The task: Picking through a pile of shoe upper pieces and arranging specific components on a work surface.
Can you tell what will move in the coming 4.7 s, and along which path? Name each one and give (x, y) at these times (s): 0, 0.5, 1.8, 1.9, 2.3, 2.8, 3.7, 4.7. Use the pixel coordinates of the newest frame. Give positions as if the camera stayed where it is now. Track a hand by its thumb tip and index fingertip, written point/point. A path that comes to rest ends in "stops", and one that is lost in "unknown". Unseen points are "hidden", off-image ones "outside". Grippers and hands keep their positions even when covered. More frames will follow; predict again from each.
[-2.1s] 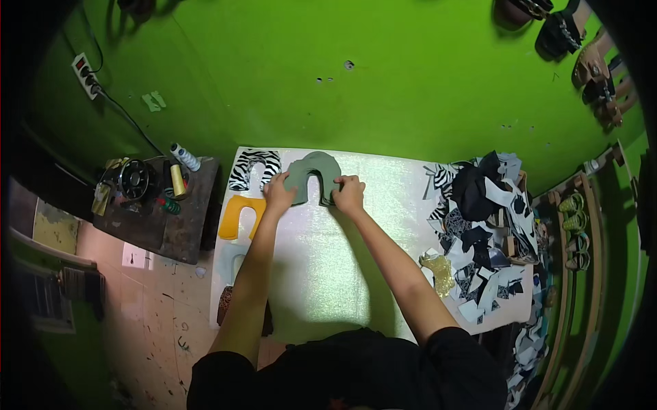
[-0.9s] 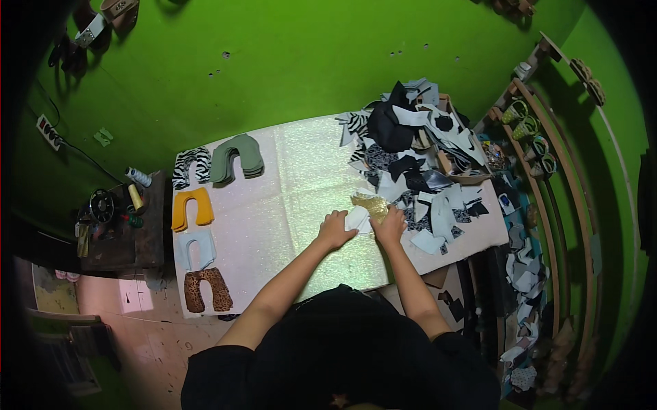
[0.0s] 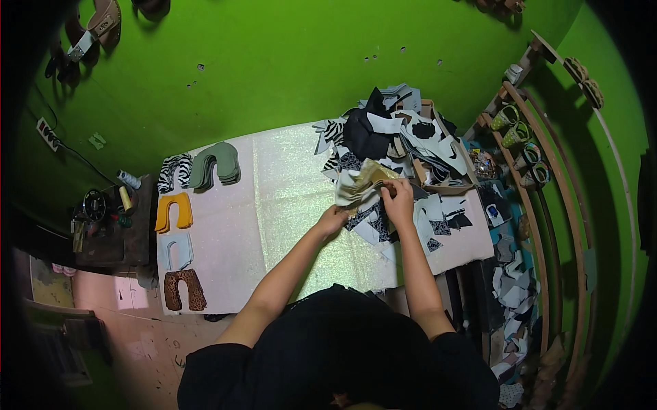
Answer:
gold glitter U-shaped shoe upper: hidden hidden hidden hidden (358, 210) (377, 180) (303, 209) (248, 225)
bunch of white-backed gold shoe uppers: (363, 183) (358, 194) (347, 195) (347, 194) (350, 195) (360, 208) (358, 200) (358, 200)
left hand: (351, 209)/(347, 209) (332, 206)/(331, 209) (323, 214)/(321, 213) (324, 215)/(322, 214) (340, 216)/(338, 206) (348, 198)/(345, 197) (300, 203)/(307, 204) (244, 239)/(237, 221)
right hand: (384, 189)/(385, 185) (369, 207)/(375, 207) (351, 216)/(356, 212) (355, 213)/(359, 212) (369, 202)/(375, 203) (396, 186)/(399, 180) (314, 217)/(309, 213) (253, 230)/(252, 226)

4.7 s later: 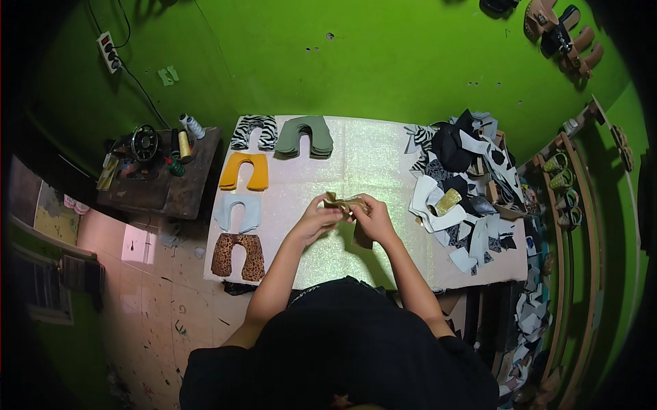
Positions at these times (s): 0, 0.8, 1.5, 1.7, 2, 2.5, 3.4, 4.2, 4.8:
gold glitter U-shaped shoe upper: (344, 202) (351, 227) (353, 237) (348, 233) (343, 217) (346, 214) (346, 219) (344, 230) (319, 196)
left hand: (337, 214)/(324, 196) (339, 227)/(345, 214) (343, 244)/(356, 222) (343, 233)/(352, 221) (331, 214)/(340, 208) (334, 218)/(345, 209) (336, 225)/(348, 215) (338, 232)/(346, 234) (300, 213)/(313, 217)
right hand: (353, 207)/(350, 203) (358, 225)/(359, 220) (358, 227)/(358, 228) (357, 235)/(352, 227) (352, 220)/(361, 214) (361, 208)/(364, 204) (363, 210)/(368, 207) (352, 218)/(355, 213) (330, 190)/(331, 190)

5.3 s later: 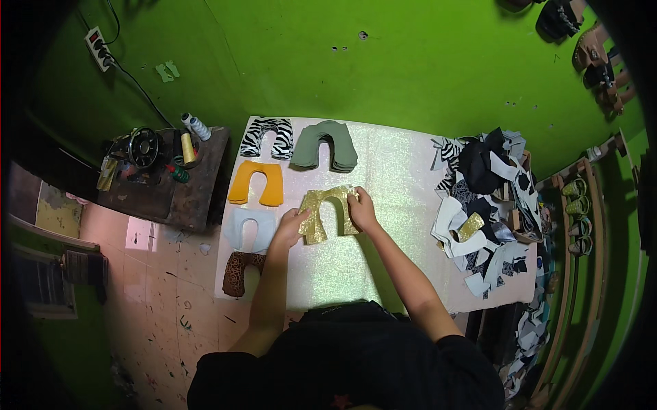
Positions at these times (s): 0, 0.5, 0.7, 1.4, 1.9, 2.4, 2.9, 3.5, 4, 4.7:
left hand: (310, 209)/(311, 212) (304, 194)/(304, 195) (306, 202)/(302, 205) (321, 223)/(315, 204) (314, 207)/(307, 191) (314, 169)/(297, 161) (318, 168)/(300, 156) (317, 168)/(300, 152) (317, 165)/(300, 149) (315, 160)/(296, 150)
right hand: (348, 194)/(348, 192) (347, 197)/(352, 191) (346, 208)/(354, 197) (340, 223)/(350, 206) (340, 211)/(353, 195) (335, 173)/(357, 161) stops

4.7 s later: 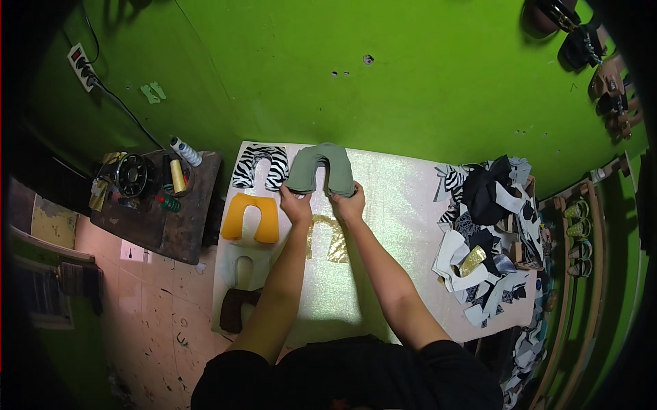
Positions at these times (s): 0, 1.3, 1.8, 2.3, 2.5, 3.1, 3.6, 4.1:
gold glitter U-shaped shoe upper: (323, 219) (321, 215) (321, 209) (322, 211) (324, 209) (318, 207) stops
left hand: (310, 190)/(290, 180) (311, 240)/(304, 228) (310, 230)/(302, 219) (324, 234)/(317, 215) (329, 235)/(321, 213) (409, 279)/(412, 265) (429, 286)/(438, 273) (426, 285)/(436, 269)
right hand: (333, 195)/(352, 182) (337, 249)/(341, 236) (330, 240)/(340, 230) (329, 244)/(341, 229) (344, 256)/(352, 237) (446, 276)/(456, 266) (444, 274)/(448, 266) (453, 266)/(454, 265)

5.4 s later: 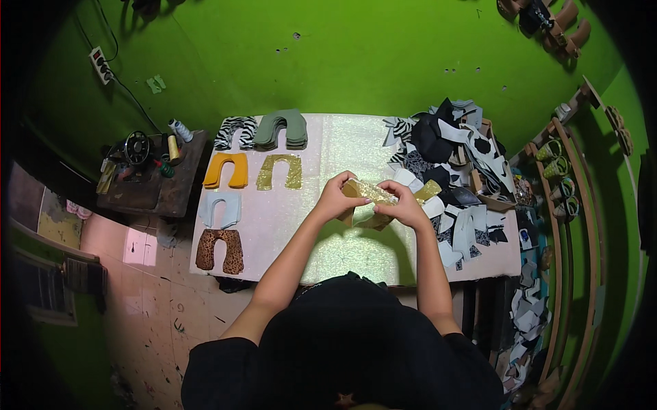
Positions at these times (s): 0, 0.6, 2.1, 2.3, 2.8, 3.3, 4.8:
gold glitter U-shaped shoe upper: (370, 193) (312, 197) (286, 165) (283, 162) stops
left hand: (369, 202)/(359, 187) (327, 199)/(323, 189) (273, 174)/(273, 169) (270, 170)/(268, 168) (275, 178)/(264, 168) (278, 182)/(269, 172) (389, 226)/(392, 211)
right hand: (375, 207)/(376, 193) (322, 217)/(329, 194) (304, 173)/(303, 174) (301, 169)/(303, 170) (301, 172)/(310, 166) (298, 181)/(310, 172) (407, 216)/(410, 211)

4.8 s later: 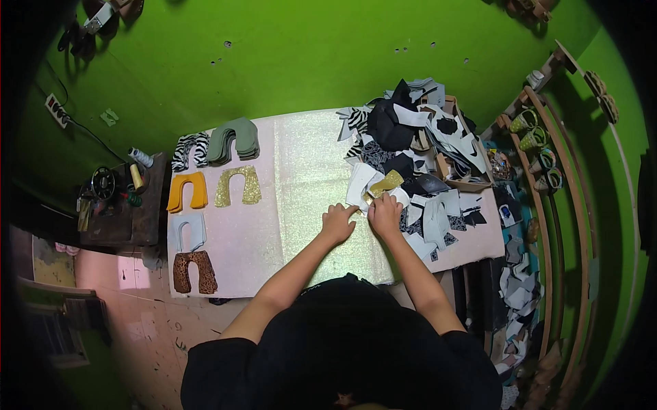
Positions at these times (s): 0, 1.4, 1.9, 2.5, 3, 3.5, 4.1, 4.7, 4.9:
gold glitter U-shaped shoe upper: (372, 195) (365, 188) (319, 187) (257, 193) (233, 176) stops
bunch of white-backed gold shoe uppers: (377, 186) (379, 208) (373, 190) (377, 191) stops
left hand: (354, 224)/(356, 208) (356, 187)/(351, 188) (319, 182)/(315, 184) (248, 200)/(246, 185) (226, 186)/(228, 179) (229, 189)/(221, 181) (304, 219)/(298, 205) (338, 225)/(332, 212) (342, 224)/(337, 214)
right hand: (372, 210)/(375, 205) (380, 193)/(381, 183) (378, 201)/(377, 196) (276, 196)/(277, 197) (259, 183)/(263, 182) (259, 180)/(267, 179) (346, 206)/(353, 195) (372, 212)/(375, 206) (371, 210)/(375, 205)

